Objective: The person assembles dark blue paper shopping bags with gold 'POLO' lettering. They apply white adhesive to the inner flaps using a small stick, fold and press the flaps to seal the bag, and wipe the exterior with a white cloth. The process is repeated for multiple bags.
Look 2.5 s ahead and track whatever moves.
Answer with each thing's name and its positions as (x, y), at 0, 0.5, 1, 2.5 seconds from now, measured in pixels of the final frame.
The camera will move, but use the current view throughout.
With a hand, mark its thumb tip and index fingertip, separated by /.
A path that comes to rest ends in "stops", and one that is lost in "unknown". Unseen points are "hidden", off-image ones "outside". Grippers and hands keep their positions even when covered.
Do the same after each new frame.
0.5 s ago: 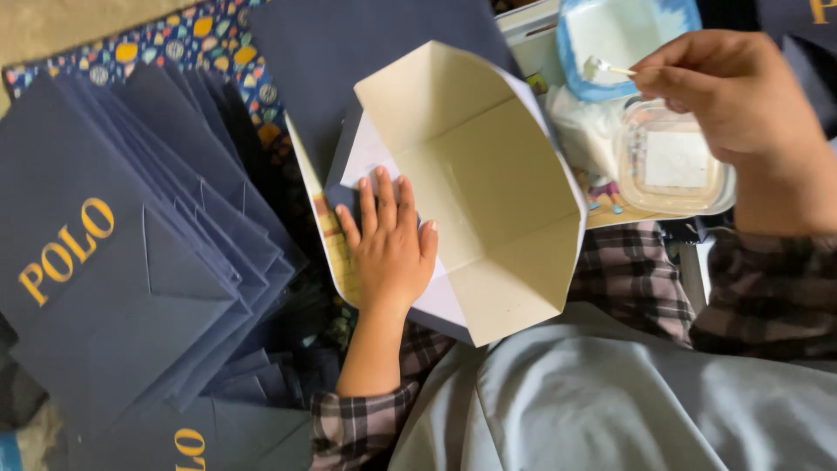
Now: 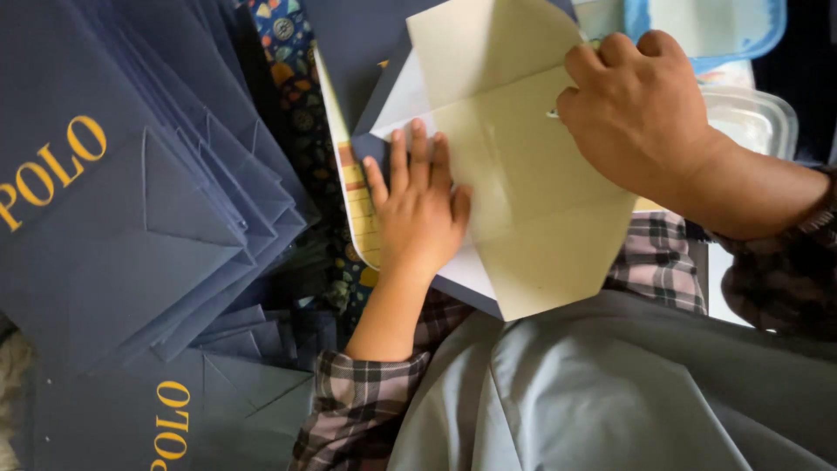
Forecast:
small white glue stick applicator: (555, 114) (567, 176) (539, 107) (621, 117)
right hand: (602, 96)/(599, 124) (617, 158)/(608, 184) (588, 89)/(582, 108) (651, 98)/(653, 99)

